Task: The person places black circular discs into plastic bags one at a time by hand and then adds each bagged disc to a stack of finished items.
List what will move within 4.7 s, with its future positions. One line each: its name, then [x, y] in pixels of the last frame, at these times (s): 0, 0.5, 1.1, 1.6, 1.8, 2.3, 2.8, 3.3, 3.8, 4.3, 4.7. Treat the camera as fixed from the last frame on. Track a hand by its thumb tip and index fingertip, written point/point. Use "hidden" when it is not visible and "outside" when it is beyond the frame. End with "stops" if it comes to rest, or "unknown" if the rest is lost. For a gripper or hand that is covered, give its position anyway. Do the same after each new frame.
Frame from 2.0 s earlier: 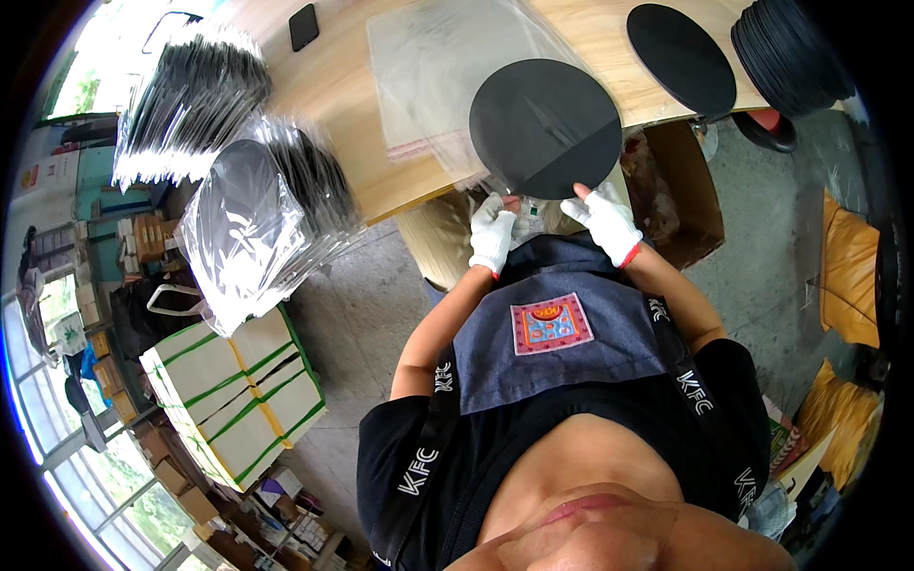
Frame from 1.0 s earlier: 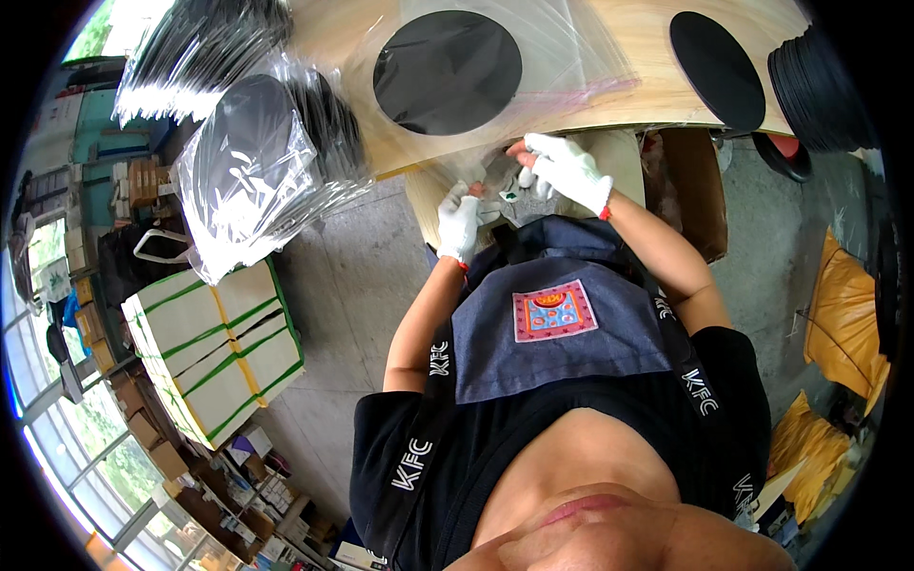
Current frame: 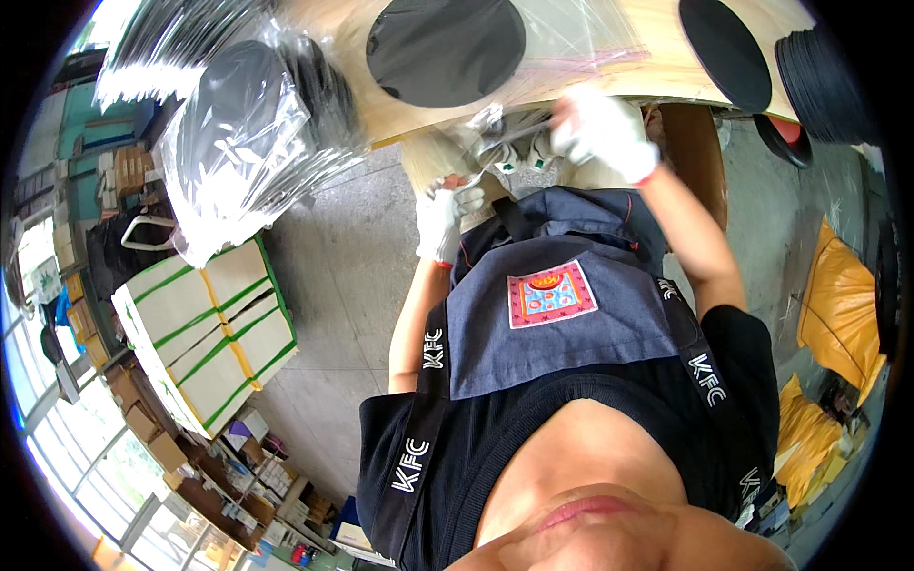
black disc: [446, 47] [453, 54] [477, 95] [477, 99] [467, 96] [230, 106] [235, 114] [236, 112] [227, 109] stops
clear plastic bag: [446, 69] [448, 67] [471, 95] [475, 91] [464, 86] [225, 111] [235, 125] [237, 121] [228, 137] stops
black disc: [725, 51] [725, 51] [725, 51] [725, 51] [725, 51] [725, 51] [725, 51] [731, 53] [735, 53] [716, 73] [622, 124]
left hand: [451, 177]/[458, 178] [434, 169]/[433, 156] [409, 181]/[422, 187] [415, 173]/[418, 178] [409, 159]/[409, 159] [176, 234]/[168, 234] [229, 183]/[213, 165] [251, 162]/[211, 145] [502, 79]/[498, 46] [464, 78]/[468, 61] [445, 85]/[456, 65]
right hand: [583, 107]/[572, 115] [642, 125]/[640, 109] [565, 112]/[571, 106] [546, 145]/[540, 121] [575, 117]/[582, 121] [349, 84]/[351, 96] [688, 49]/[702, 46] [699, 64]/[712, 53] [726, 93]/[727, 82] [751, 120]/[750, 113] [697, 132]/[683, 107]

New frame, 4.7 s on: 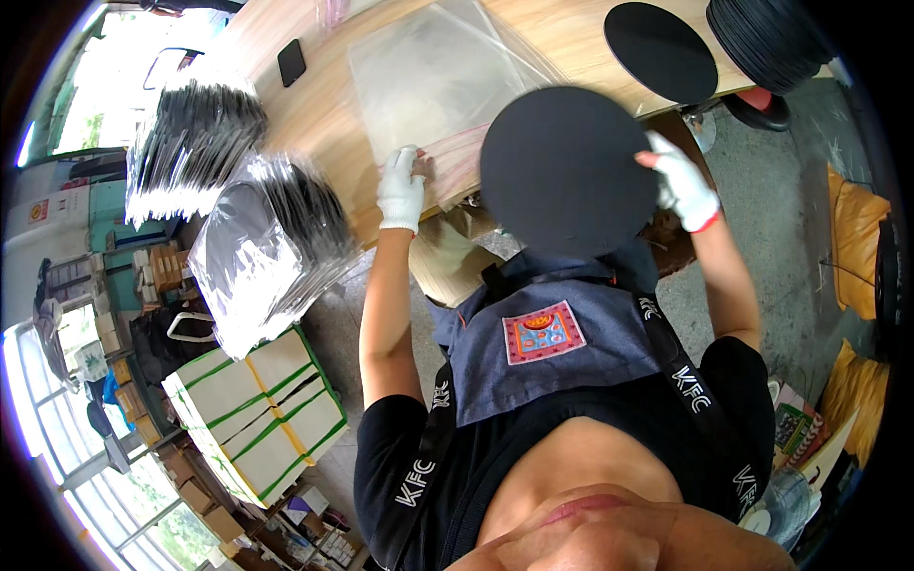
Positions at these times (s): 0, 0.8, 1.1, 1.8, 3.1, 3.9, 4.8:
black disc: [568, 171] [515, 130] [479, 143] [438, 136] [433, 136] [446, 168] [415, 167]
clear plastic bag: [436, 89] [454, 124] [461, 144] [441, 152] [438, 155] [446, 167] [415, 169]
left hand: [416, 178]/[419, 158] [480, 214]/[468, 203] [496, 234]/[499, 232] [448, 247]/[450, 239] [423, 266]/[429, 266] [411, 259]/[419, 261] [365, 227]/[362, 225]
right hand: [642, 151]/[625, 130] [556, 185]/[562, 164] [538, 201]/[532, 187] [486, 230]/[478, 229] [692, 150]/[696, 152] [522, 174]/[527, 165] [515, 182]/[503, 190]

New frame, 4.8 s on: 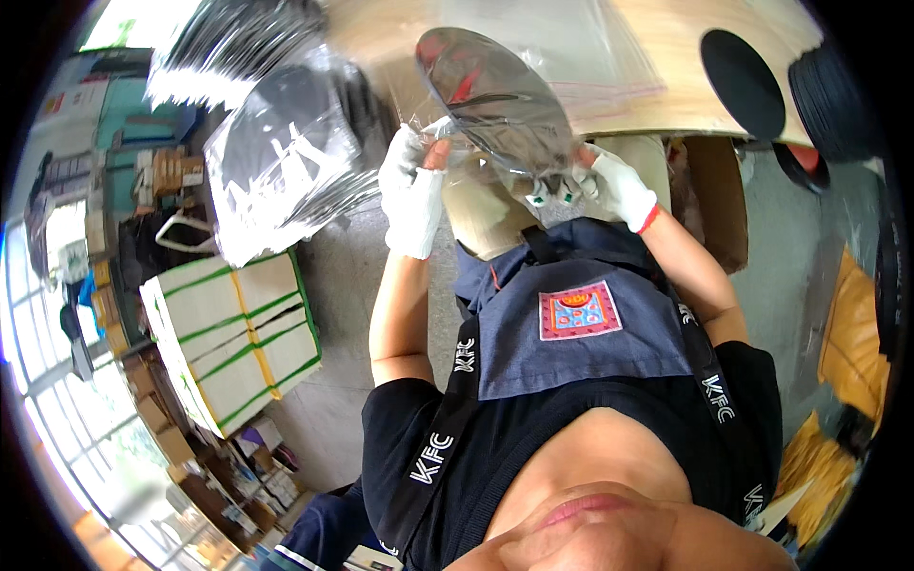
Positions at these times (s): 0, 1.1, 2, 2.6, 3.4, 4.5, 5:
black disc: [494, 103] [263, 131] stops
clear plastic bag: [491, 106] [266, 147] [263, 160] stops
black disc: [743, 84] [738, 87] [601, 185] [551, 122] [584, 136] [573, 65] [571, 71]
clear plastic bag: hidden [531, 35] [531, 36] [490, 50] [521, 64] [562, 87] [561, 95]
left hand: [437, 142]/[431, 140] [261, 185]/[229, 167] [489, 107]/[495, 93] [452, 97]/[453, 90] [486, 127]/[490, 112] [527, 173]/[532, 171] [497, 181]/[507, 183]
right hand: [586, 150]/[570, 155] [762, 134]/[757, 129] [667, 178]/[646, 148] [626, 125]/[607, 101] [658, 161]/[644, 140] [583, 169]/[569, 169] [516, 189]/[522, 181]

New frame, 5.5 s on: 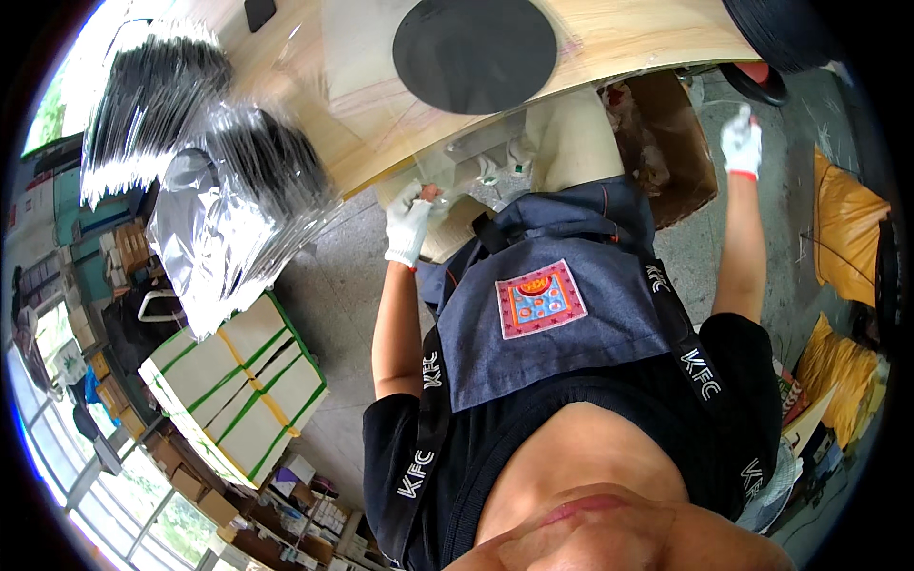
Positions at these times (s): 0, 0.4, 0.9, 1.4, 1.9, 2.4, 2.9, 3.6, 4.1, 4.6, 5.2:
black disc: [474, 51] [470, 50] [476, 84] [478, 87] [280, 133] [200, 225] [208, 215] [195, 214] stops
clear plastic bag: [471, 74] [466, 60] [470, 84] [476, 84] [276, 141] [203, 228] [211, 220] [203, 229] stops
left hand: [429, 188]/[434, 192] [428, 157]/[435, 147] [410, 163]/[418, 173] [431, 162]/[432, 161] [228, 251]/[219, 229] [200, 258]/[179, 248] [206, 253]/[183, 244] [418, 97]/[390, 72] outside outside outside
right hand: [711, 120]/[709, 122] [611, 113]/[601, 83] [558, 96]/[565, 94] [567, 96]/[594, 92] [435, 100]/[426, 102] [216, 179]/[206, 136] [231, 208]/[203, 183] [481, 61]/[477, 33] [758, 76]/[755, 70] [820, 91]/[803, 78] [810, 86]/[800, 76]

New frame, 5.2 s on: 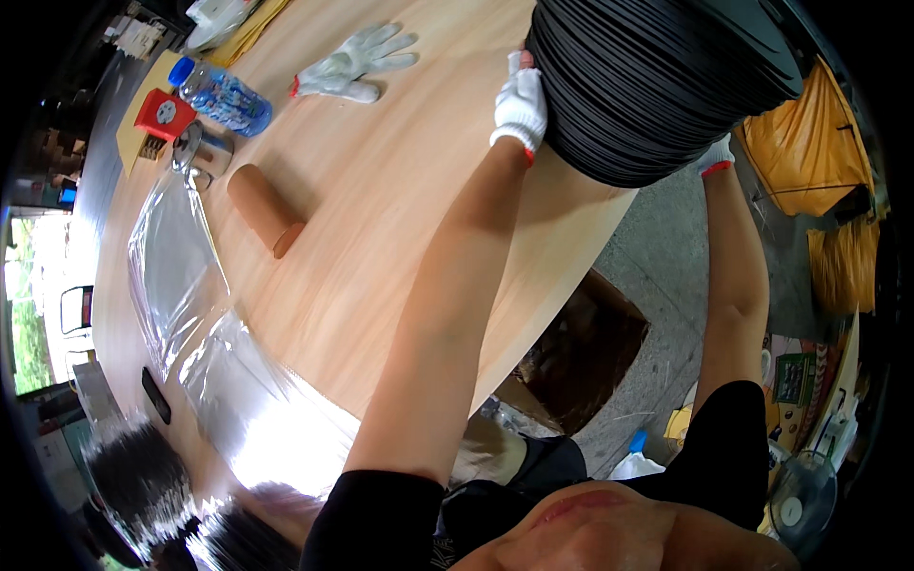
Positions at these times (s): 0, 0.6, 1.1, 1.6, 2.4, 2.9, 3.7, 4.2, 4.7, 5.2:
tall stack of black discs: [650, 83] [608, 118] [391, 242] [385, 283] [422, 365] stops
black disc: [743, 36] [708, 50] [391, 204] [367, 178] [207, 407] outside [303, 486] [432, 477] [439, 504] [426, 509]
clear plastic bag: [269, 407] [269, 407] [269, 407] [269, 407] [269, 407] [269, 407] [269, 407] [265, 409] [273, 418] [276, 425]
left hand: [522, 50]/[518, 48] [464, 97]/[474, 86] [346, 317]/[366, 290] [425, 372]/[384, 347] [435, 509]/[422, 482] outside/[326, 534] [294, 512]/[268, 501] [321, 468]/[301, 448] [349, 482]/[328, 472] [336, 490]/[324, 485]
right hand: [708, 103]/[689, 94] [697, 176]/[678, 159] [600, 148]/[574, 131] [785, 211]/[763, 93] [311, 465]/[249, 387] outside [338, 467]/[325, 419] [498, 471]/[471, 438] [489, 490]/[460, 458] [466, 490]/[436, 461]

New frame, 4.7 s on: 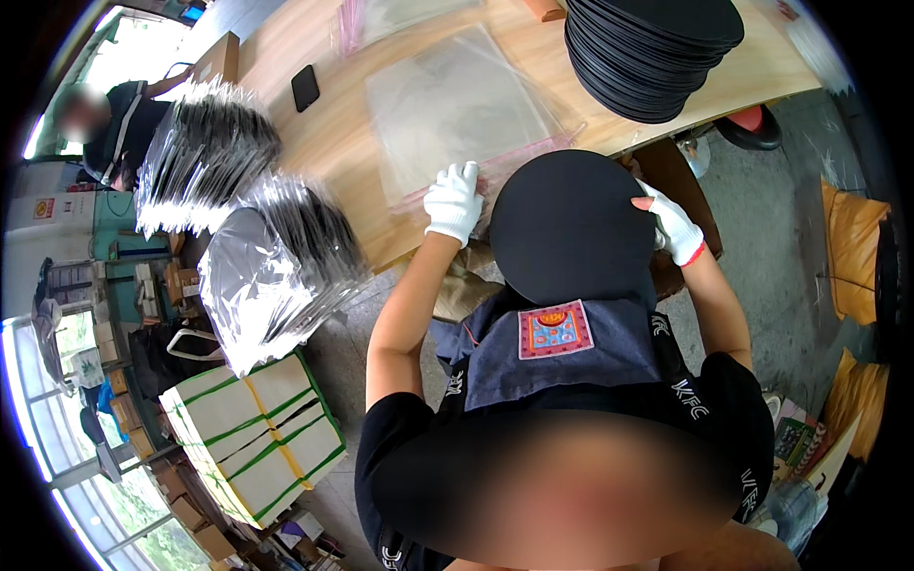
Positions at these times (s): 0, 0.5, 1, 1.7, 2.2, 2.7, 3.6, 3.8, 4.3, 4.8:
black disc: [571, 228] [558, 228] [519, 148] [451, 148] [424, 167] [462, 145] [449, 151] [451, 152] [452, 158] [458, 154]
clear plastic bag: [454, 114] [452, 121] [469, 136] [453, 157] [433, 176] [465, 165] [455, 171] [460, 174] [457, 179] [464, 171]
left hand: [482, 196]/[474, 174] [462, 202]/[460, 185] [481, 226]/[491, 210] [499, 246]/[506, 242] [491, 256]/[497, 255] [461, 258]/[465, 249] [440, 270]/[448, 267] [438, 274]/[444, 270] [436, 277]/[445, 270] [436, 280]/[441, 281]
right hand: [635, 202]/[613, 182] [616, 196]/[595, 176] [566, 195]/[567, 175] [518, 195]/[498, 188] [478, 180]/[471, 174] [483, 197]/[463, 178] [486, 265]/[484, 254] [674, 148]/[671, 152] [451, 279]/[452, 268] [708, 228]/[719, 229]

